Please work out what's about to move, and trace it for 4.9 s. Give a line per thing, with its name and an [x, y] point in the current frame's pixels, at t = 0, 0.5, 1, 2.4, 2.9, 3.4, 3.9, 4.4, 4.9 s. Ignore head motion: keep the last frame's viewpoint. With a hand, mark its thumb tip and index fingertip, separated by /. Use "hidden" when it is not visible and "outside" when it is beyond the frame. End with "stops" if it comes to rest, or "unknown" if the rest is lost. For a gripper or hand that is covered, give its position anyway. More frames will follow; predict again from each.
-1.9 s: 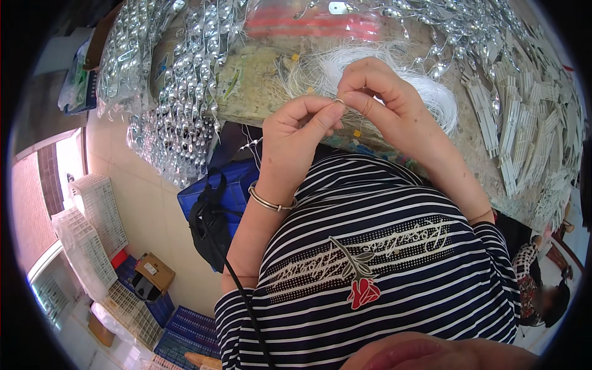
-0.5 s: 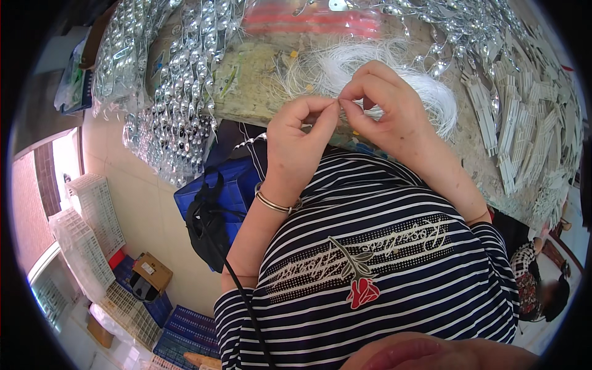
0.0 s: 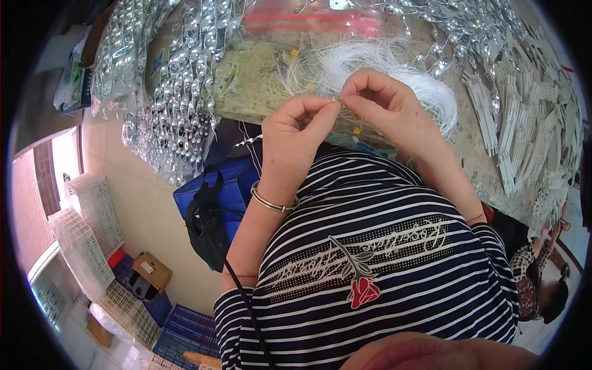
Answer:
silver spiral rod: [257, 138] [257, 138] [257, 136] [255, 137] [254, 139] [250, 174] [292, 108] [177, 57] hidden
silver spiral rod: hidden hidden hidden hidden hidden hidden hidden [307, 7] [289, 2]
thin white string: [339, 101] [339, 101] [338, 99] [340, 102] [342, 109] [362, 114] [393, 25] hidden hidden
left hand: [335, 110]/[334, 103] [335, 110]/[334, 102] [336, 108]/[335, 105] [332, 113]/[332, 104] [334, 119]/[336, 113] [333, 147]/[336, 131] [271, 140]/[276, 133] [171, 81]/[165, 69] [184, 66]/[161, 54]
right hand: [346, 101]/[344, 98] [348, 101]/[347, 100] [351, 104]/[349, 99] [350, 99]/[349, 97] [356, 94]/[358, 103] [399, 65]/[401, 76] outside [310, 3]/outside [302, 4]/outside

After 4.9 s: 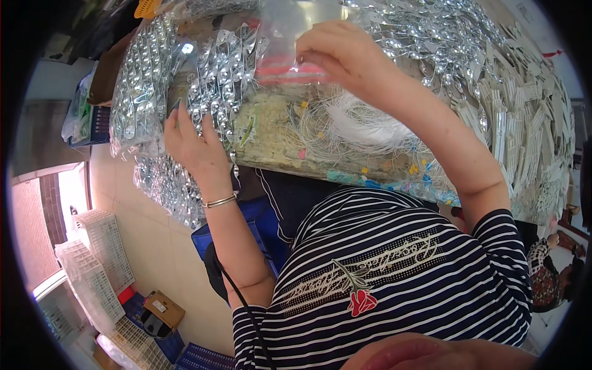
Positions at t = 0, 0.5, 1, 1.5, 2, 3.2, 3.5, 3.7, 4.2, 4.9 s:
silver spiral rod: [300, 59] [310, 157] [264, 131] [256, 182] [253, 163] [312, 149] [320, 144] [316, 141] [316, 130] [344, 134]
thin white string: hidden hidden hidden [279, 127] [284, 129] [344, 135] [351, 136] [350, 134] [354, 134] [352, 128]
left hand: [206, 116]/[184, 104] [311, 119]/[304, 100] [258, 129]/[264, 112] [249, 152]/[241, 131] [260, 158]/[253, 138] [337, 156]/[328, 129] [348, 148]/[345, 130] [347, 148]/[344, 139] [328, 143]/[328, 136] [343, 151]/[348, 132]
right hand: [311, 61]/[306, 54] [313, 236]/[303, 235] [330, 115]/[327, 111] [285, 131]/[283, 123] [287, 127]/[290, 124] [357, 117]/[335, 107] [362, 116]/[338, 111] [358, 126]/[337, 119] [364, 137]/[360, 138] [366, 132]/[363, 132]

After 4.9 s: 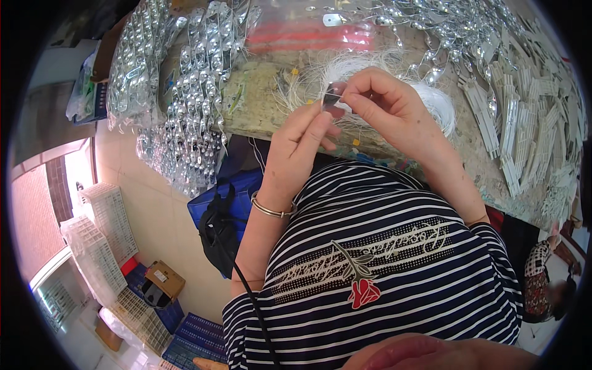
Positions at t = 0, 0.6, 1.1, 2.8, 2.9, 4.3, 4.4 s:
silver spiral rod: [330, 102] [320, 102] [333, 109] [262, 166] [261, 166] [261, 158] [261, 158]
thin white string: [337, 95] [335, 96] [342, 94] [328, 110] [328, 110] [361, 112] [358, 113]
left hand: [327, 120]/[335, 100] [318, 120]/[321, 94] [330, 130]/[331, 95] [335, 124]/[341, 117] [333, 125]/[340, 118] [337, 130]/[344, 126] [340, 128]/[347, 124]
right hand: [352, 100]/[349, 100] [353, 103]/[355, 103] [352, 103]/[353, 102] [330, 101]/[330, 100] [332, 101]/[331, 99] [377, 95]/[379, 95] [374, 98]/[376, 99]

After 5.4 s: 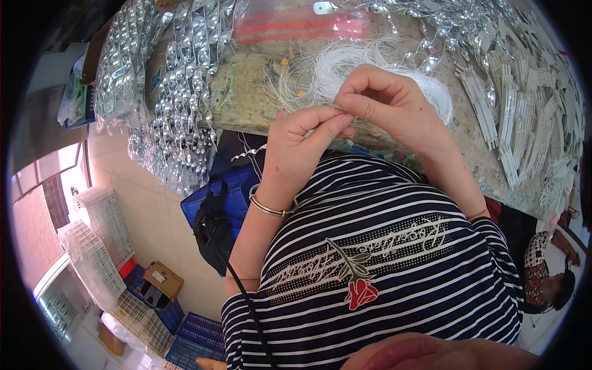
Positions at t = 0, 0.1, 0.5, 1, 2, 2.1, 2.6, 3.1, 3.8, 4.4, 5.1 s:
thin white string: [342, 109] [342, 108] [343, 108] [341, 117] [340, 120] [340, 121] [339, 125] [338, 117] [335, 106] stops
left hand: [343, 120]/[348, 117] [342, 121]/[348, 118] [342, 123]/[348, 121] [343, 133]/[351, 130] [341, 138]/[347, 135] [342, 138]/[347, 136] [345, 141]/[349, 140] [330, 116]/[337, 108] [328, 117]/[330, 108] [330, 119]/[332, 113] [328, 118]/[328, 109]
right hand: [347, 103]/[342, 101] [347, 101]/[344, 102] [345, 98]/[342, 100] [336, 103]/[333, 106] [340, 104]/[333, 104] [339, 106]/[332, 106] [336, 112]/[329, 112] [342, 98]/[341, 102] [348, 101]/[333, 101] [347, 106]/[347, 104] [366, 87]/[359, 100]

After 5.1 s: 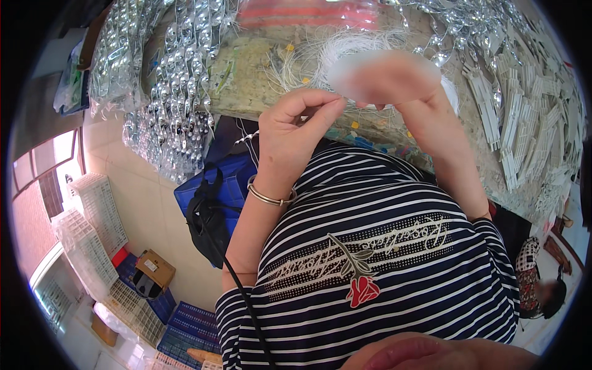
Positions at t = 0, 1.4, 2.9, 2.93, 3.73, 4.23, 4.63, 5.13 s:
silver spiral rod: [253, 135] [253, 141] [253, 140] [253, 140] [253, 140] [254, 138] [239, 138] [253, 142]
thin white string: [345, 100] [337, 94] [336, 97] [336, 97] [338, 100] [342, 100] [333, 111] [343, 110]
left hand: [336, 108]/[335, 99] [336, 109]/[337, 105] [330, 108]/[331, 101] [330, 108]/[332, 101] [333, 110]/[331, 105] [333, 108]/[332, 102] [312, 113]/[310, 109] [329, 124]/[331, 115]
right hand: [379, 79]/[370, 91] [348, 87]/[342, 85] [349, 103]/[345, 98] [350, 103]/[345, 98] [351, 100]/[346, 96] [351, 90]/[345, 92] [360, 93]/[360, 109] [365, 81]/[359, 93]

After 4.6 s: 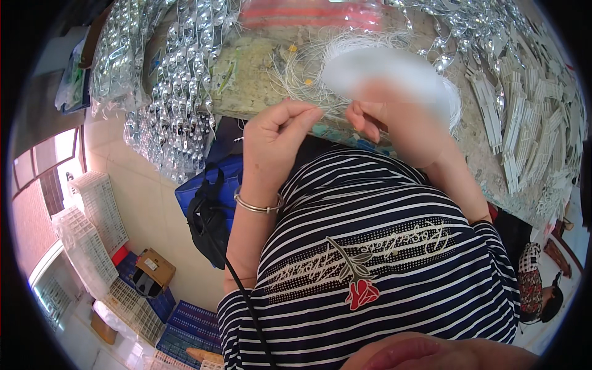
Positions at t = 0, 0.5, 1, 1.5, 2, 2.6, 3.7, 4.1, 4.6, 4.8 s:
silver spiral rod: [240, 139] [254, 142] [256, 142] [251, 144] [254, 142] [309, 133] [170, 64] hidden hidden hidden
silver spiral rod: hidden hidden hidden hidden hidden hidden hidden outside outside [290, 84]
thin white string: [335, 112] [345, 111] [346, 101] [336, 109] [347, 110] [379, 71] hidden hidden hidden hidden
left hand: [314, 114]/[312, 110] [331, 126]/[333, 117] [334, 122]/[341, 114] [329, 122]/[335, 112] [335, 126]/[339, 115] [316, 148]/[317, 125] [167, 81]/[160, 65] [178, 73]/[170, 52] [197, 55]/[173, 29] [255, 49]/[243, 3]
right hand: [363, 95]/[363, 111] [368, 82]/[362, 95] [358, 79]/[343, 89] [370, 87]/[341, 96] [359, 100]/[354, 101] [413, 37]/[401, 37] outside outside unknown

